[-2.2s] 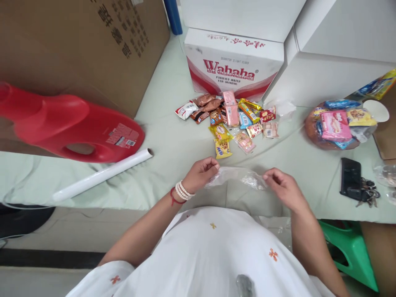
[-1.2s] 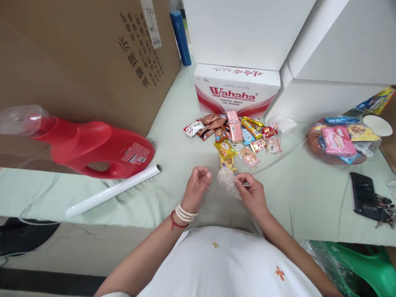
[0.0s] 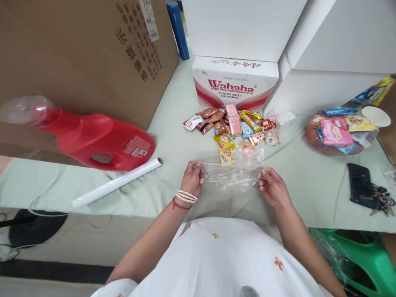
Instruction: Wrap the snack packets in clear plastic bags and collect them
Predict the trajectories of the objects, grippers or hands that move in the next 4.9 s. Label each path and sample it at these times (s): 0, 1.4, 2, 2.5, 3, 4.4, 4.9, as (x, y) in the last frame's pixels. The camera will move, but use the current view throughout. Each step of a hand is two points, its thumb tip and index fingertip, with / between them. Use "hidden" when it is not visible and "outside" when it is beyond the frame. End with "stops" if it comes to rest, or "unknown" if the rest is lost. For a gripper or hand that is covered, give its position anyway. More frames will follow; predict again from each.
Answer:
clear plastic bag: (230, 173) (246, 186) (243, 184) (235, 189) (242, 187) (245, 190) (239, 201)
clear orange snack packet: (247, 149) (247, 149) (248, 148) (248, 139) (247, 128) (301, 227) (233, 184)
pink snack packet: (235, 125) (235, 125) (235, 125) (232, 119) (245, 135) (304, 237) hidden
left hand: (205, 161)/(199, 166) (223, 206)/(222, 176) (221, 193)/(224, 177) (221, 193)/(224, 177) (224, 198)/(224, 176) (225, 204)/(221, 174) (225, 206)/(221, 174)
right hand: (260, 170)/(263, 173) (284, 176)/(283, 173) (251, 154)/(254, 153) (228, 127)/(237, 123) (243, 138)/(245, 131) (307, 246)/(302, 239) (237, 194)/(233, 179)

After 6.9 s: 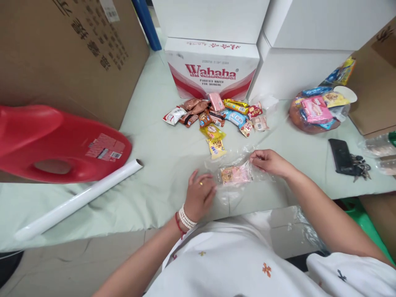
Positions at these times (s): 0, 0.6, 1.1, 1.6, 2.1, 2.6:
clear plastic bag: (234, 178) (234, 172) (222, 176) (225, 178) (241, 175) (228, 170)
clear orange snack packet: (228, 175) (228, 175) (227, 177) (225, 177) (239, 175) (228, 170)
pink snack packet: (241, 173) (241, 173) (234, 176) (233, 177) (242, 175) hidden
left hand: (213, 188)/(216, 189) (209, 170)/(193, 151) (194, 176)/(202, 179) (215, 178)/(209, 183) (231, 175)/(230, 171) (227, 175)/(224, 177)
right hand: (248, 162)/(251, 165) (233, 155)/(230, 148) (243, 184)/(229, 183) (244, 184)/(228, 183) (255, 173)/(256, 165) (233, 189)/(226, 174)

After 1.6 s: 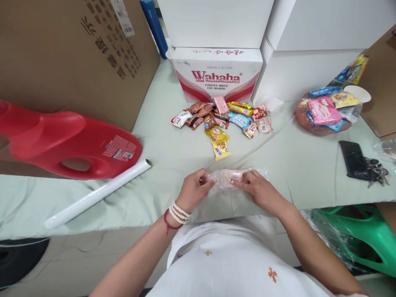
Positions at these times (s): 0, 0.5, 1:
clear plastic bag: (228, 179) (244, 176) (230, 171)
clear orange snack packet: (228, 178) (242, 176) (230, 171)
pink snack packet: (235, 178) (245, 177) hidden
left hand: (218, 178)/(212, 183) (234, 176)/(233, 172) (230, 176)/(227, 178)
right hand: (247, 186)/(230, 184) (258, 175)/(259, 167) (235, 190)/(229, 175)

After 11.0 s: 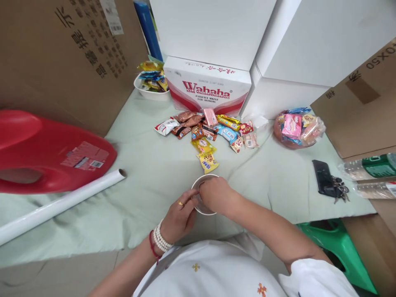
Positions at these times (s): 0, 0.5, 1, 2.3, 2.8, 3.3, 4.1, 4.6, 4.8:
white paper cup: (206, 195) (212, 208) (216, 196) hidden hidden hidden hidden hidden hidden
crumpled clear plastic bag: (207, 197) (213, 210) (264, 117) (265, 128) (265, 128) (265, 128) (265, 128) (242, 180) (236, 190)
white bowl of snack packets: (152, 83) (152, 83) (152, 83) (152, 83) (150, 78) (152, 90) (161, 129) stops
left hand: (191, 206)/(200, 204) (194, 211)/(203, 198) (195, 212)/(207, 209) (166, 194)/(171, 191) (160, 101)/(160, 92) (163, 110)/(166, 106) (181, 200)/(189, 196) (218, 201)/(216, 195) (236, 199)/(234, 194)
right hand: (203, 197)/(203, 198) (225, 213)/(214, 204) (266, 108)/(267, 113) (318, 141)/(314, 140) unknown

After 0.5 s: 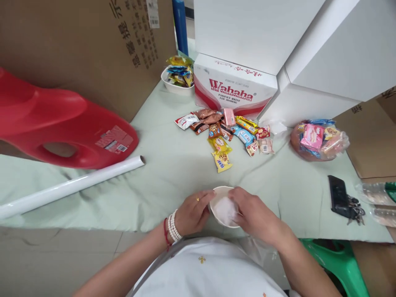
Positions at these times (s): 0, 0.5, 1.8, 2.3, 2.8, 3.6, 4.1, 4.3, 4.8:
white paper cup: (225, 207) (230, 196) hidden hidden hidden hidden hidden hidden hidden
crumpled clear plastic bag: (226, 210) (285, 124) (284, 135) (284, 135) (284, 135) (284, 135) (257, 185) (249, 193) (251, 195)
white bowl of snack packets: (179, 77) (179, 77) (179, 77) (179, 73) (178, 84) (184, 122) stops
left hand: (206, 207)/(218, 196) (208, 208)/(221, 208) (183, 186)/(187, 184) (184, 96)/(186, 87) (185, 104)/(188, 101) (195, 194)/(202, 192) (231, 201)/(229, 195) (248, 202)/(246, 197) (228, 184)/(222, 178)
right hand: (237, 214)/(227, 203) (288, 115)/(288, 121) (340, 156)/(336, 155) unknown

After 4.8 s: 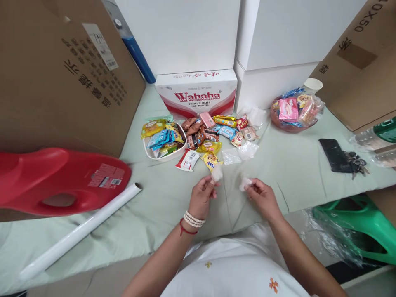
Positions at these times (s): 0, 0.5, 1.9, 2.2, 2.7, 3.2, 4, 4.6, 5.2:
crumpled clear plastic bag: (246, 183) (235, 181) (217, 190) (229, 179) (234, 180) (217, 196) (211, 194) (210, 196) (202, 201)
small folded clear plastic bag: (217, 173) (231, 164) stops
left hand: (218, 180)/(215, 177) (230, 186)/(225, 190) (187, 217)/(183, 217) (219, 195)/(218, 188) (207, 195)/(212, 182) (199, 207)/(207, 205) (192, 183)/(192, 190) (179, 192)/(183, 197) (166, 194)/(168, 202)
right hand: (245, 185)/(243, 186) (248, 189)/(248, 190) (248, 171)/(246, 170) (246, 171)/(244, 167) (258, 173)/(257, 162) (222, 183)/(217, 185) (238, 202)/(234, 203) (230, 183)/(234, 180) (234, 190)/(238, 190)

